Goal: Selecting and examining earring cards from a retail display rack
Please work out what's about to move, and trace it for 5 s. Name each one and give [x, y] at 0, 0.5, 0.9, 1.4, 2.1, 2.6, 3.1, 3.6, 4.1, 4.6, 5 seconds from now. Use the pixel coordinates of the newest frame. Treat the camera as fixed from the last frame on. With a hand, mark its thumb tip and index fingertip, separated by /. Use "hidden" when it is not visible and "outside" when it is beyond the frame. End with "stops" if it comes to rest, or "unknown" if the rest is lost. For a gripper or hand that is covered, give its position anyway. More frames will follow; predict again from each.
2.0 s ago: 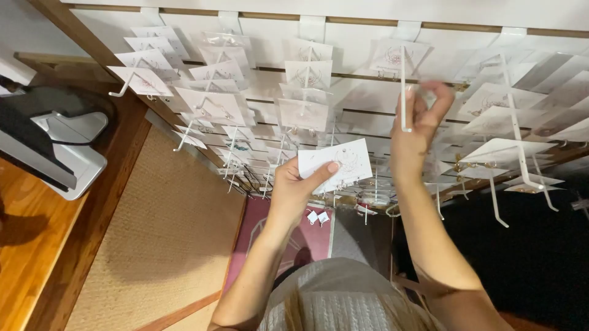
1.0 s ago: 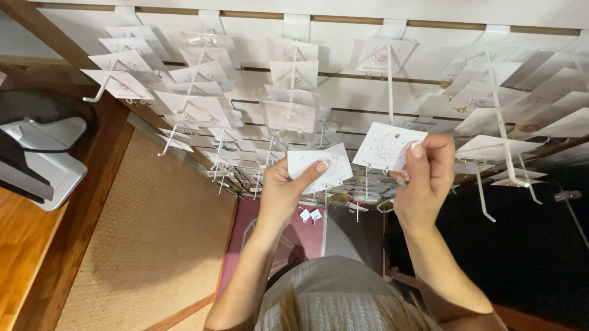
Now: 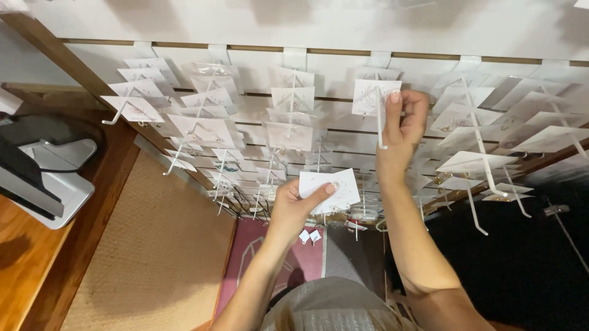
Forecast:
white earring card with small hoops: hidden [341, 185] [378, 175] [391, 159] [380, 122] [380, 108] stops
white earring card with pink print: hidden hidden hidden hidden hidden hidden [341, 191] [395, 165] [387, 159] [378, 123] [380, 120]
white printed earring card: [327, 190] [322, 187] [324, 186] [333, 191] [329, 185] [329, 185] [324, 189] [314, 194] [315, 197] [322, 195] [327, 186]
left hand: [337, 187]/[330, 183] [342, 179]/[338, 177] [329, 173]/[328, 182] [342, 175]/[338, 189] [326, 182]/[325, 190] [337, 176]/[334, 180] [334, 189]/[338, 188] [317, 192]/[323, 186] [318, 194]/[326, 188] [326, 192]/[332, 196] [321, 178]/[332, 185]
right hand: [401, 92]/[399, 97] [355, 178]/[359, 179] [403, 171]/[401, 171] [409, 154]/[410, 163] [398, 126]/[400, 130] [363, 173]/[359, 162] [355, 189]/[359, 185] [411, 163]/[420, 157] [400, 153]/[410, 145] [394, 123]/[405, 121] [383, 158]/[378, 157]

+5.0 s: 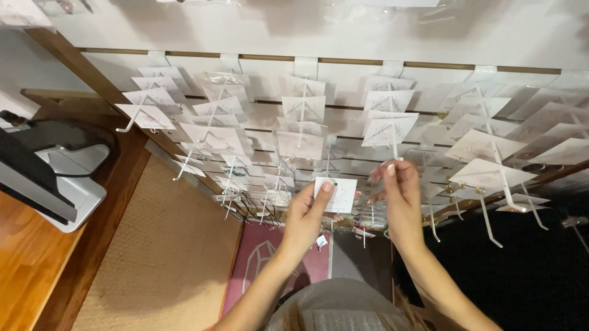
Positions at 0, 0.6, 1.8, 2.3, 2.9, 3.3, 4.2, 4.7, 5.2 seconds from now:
white printed earring card: [335, 195] [397, 178] [394, 159] [392, 158] [392, 148] stops
left hand: [329, 187]/[339, 194] [395, 169]/[387, 174] [362, 163]/[363, 130] [364, 166]/[363, 126] [359, 159]/[360, 117] [355, 181]/[355, 135] [365, 204]/[351, 180] [303, 228]/[298, 217] [268, 242]/[268, 233]
right hand: [392, 168]/[386, 167] [428, 166]/[423, 170] [440, 156]/[415, 137] [439, 152]/[409, 135] [440, 143]/[407, 122] [432, 169]/[412, 141] [396, 175]/[397, 173] [334, 172]/[335, 156] [321, 154]/[324, 148]

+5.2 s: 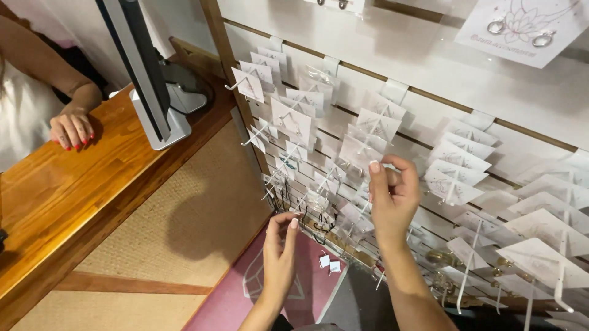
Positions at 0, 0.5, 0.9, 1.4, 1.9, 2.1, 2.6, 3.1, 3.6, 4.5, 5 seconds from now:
plastic-wrapped hoop earring card: [360, 155] [350, 153] [351, 167] [308, 178] [306, 191] [302, 189] [289, 182] [289, 184] [289, 186] stops
plastic-wrapped lotus print earring card: [367, 139] [367, 139] [367, 139] [367, 139] [367, 139] [361, 148] [363, 167] [364, 164] [357, 157] [351, 162] [348, 160]
left hand: [294, 223]/[297, 217] [308, 169]/[313, 170] [293, 156]/[297, 158] [297, 192]/[313, 169] [309, 192]/[317, 195] [304, 192]/[313, 192] [297, 181]/[301, 186] [294, 183]/[298, 188] [294, 185]/[299, 187] [292, 185]/[297, 188] [290, 190]/[301, 186]
right hand: [374, 166]/[380, 163] [377, 149]/[376, 149] [385, 164]/[381, 165] [339, 175]/[336, 178] [379, 156]/[386, 145] [379, 155]/[381, 154] [386, 161]/[383, 165] [387, 161]/[381, 169] [376, 161]/[372, 166] [369, 147]/[362, 159] [360, 146]/[357, 168]

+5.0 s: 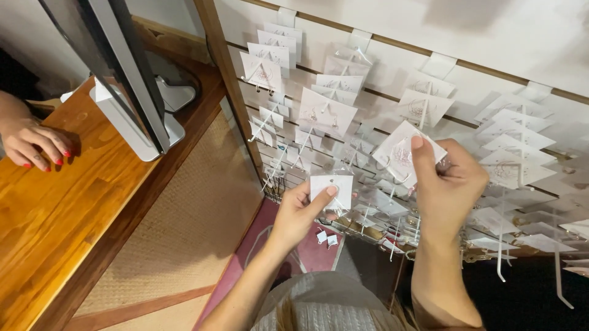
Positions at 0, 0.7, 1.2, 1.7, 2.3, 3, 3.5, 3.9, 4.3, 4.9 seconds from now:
plastic-wrapped hoop earring card: [331, 192] [326, 188] [331, 190] [331, 186] [329, 185] [330, 182] [343, 185] stops
plastic-wrapped lotus print earring card: [408, 154] [358, 194] [354, 190] [354, 187] [352, 186] [357, 183] [387, 182] [408, 161] [406, 162] [409, 119]
white card with chunky gold hoops: [423, 108] [423, 108] [423, 108] [423, 107] [421, 108] [427, 94] stops
left hand: [333, 192]/[341, 185] [330, 178]/[339, 184] [354, 192]/[356, 190] [352, 188]/[354, 187] [351, 186]/[353, 185] [355, 184]/[354, 177] [352, 179]/[355, 178] [346, 179]/[348, 180] stops
right hand: [420, 137]/[417, 161] [359, 178]/[368, 192] [378, 166]/[379, 170] [441, 116]/[438, 113] [443, 109]/[434, 112] [403, 159]/[390, 163] [407, 165]/[406, 168] [437, 136]/[431, 149] [434, 136]/[432, 150] [441, 100]/[438, 112]

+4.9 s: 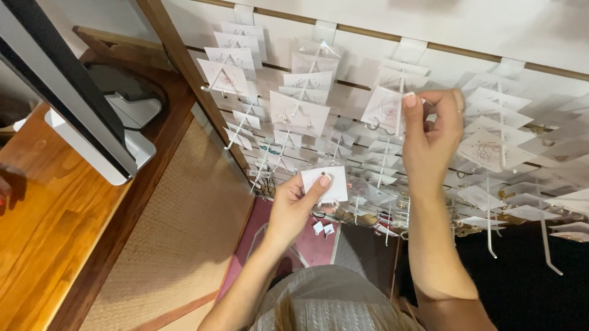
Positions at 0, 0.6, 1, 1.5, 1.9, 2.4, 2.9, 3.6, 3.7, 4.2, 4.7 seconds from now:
plastic-wrapped hoop earring card: [324, 185] [334, 181] [384, 177] [393, 159] [390, 144] [393, 131] stops
plastic-wrapped lotus print earring card: [387, 110] [397, 101] stops
wrapped card with crystal drop earrings: [299, 113] [299, 113] [299, 113] [299, 113] [299, 113] [299, 113] [299, 113] [296, 135] [295, 136] [285, 141] [270, 151]
left hand: [327, 179]/[330, 179] [331, 174]/[338, 173] [382, 166]/[380, 154] [390, 133]/[381, 147] [382, 124]/[382, 130] [379, 120]/[370, 94] [289, 153]/[267, 134] [271, 135]/[274, 138] [270, 139]/[272, 144] [260, 140]/[263, 154] [263, 169]/[266, 167]
right hand: [417, 88]/[415, 100] [380, 162]/[370, 161] [398, 163]/[398, 167] [415, 133]/[413, 142] [415, 119]/[409, 132] [440, 115]/[415, 129] [383, 174]/[372, 174] [324, 155]/[319, 156] [325, 158]/[322, 159] [324, 163]/[315, 170] [306, 175]/[299, 176]

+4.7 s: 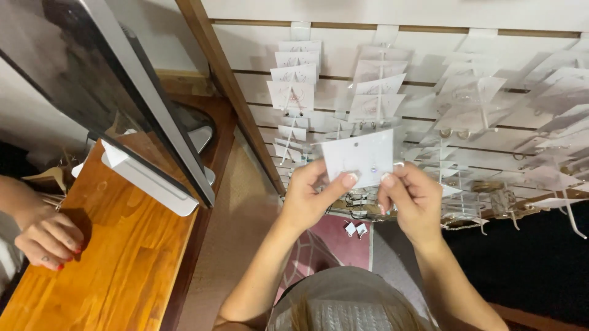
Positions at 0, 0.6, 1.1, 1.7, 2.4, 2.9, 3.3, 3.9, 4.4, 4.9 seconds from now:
wrapped card with crystal drop earrings: [359, 159] [317, 159] [316, 166] [334, 178] [319, 155] [303, 159] [317, 153] [313, 154] hidden hidden
white earring card with pink lotus: [375, 108] [374, 109] [381, 139] [367, 162] [322, 162] [307, 162] [321, 155] [325, 153] hidden hidden
white earring card with crescent print: [379, 86] [379, 86] [379, 86] [379, 86] [379, 86] [376, 109] [376, 134] [338, 154] [329, 156] [320, 155]
left hand: [353, 177]/[353, 175] [308, 163]/[326, 160] [301, 177]/[314, 166] [324, 173]/[338, 165] [313, 154]/[321, 160] [301, 155]/[307, 161] [310, 152]/[316, 156] [316, 154]/[328, 149] [329, 160]/[330, 155] [319, 160]/[320, 156]
right hand: [386, 177]/[377, 179] [391, 114]/[386, 116] [397, 136]/[391, 143] [380, 160]/[379, 167] [402, 102]/[409, 91] [392, 113]/[386, 116] [395, 135]/[387, 142] [354, 151]/[357, 161] [365, 136]/[367, 136] [393, 87]/[403, 77]

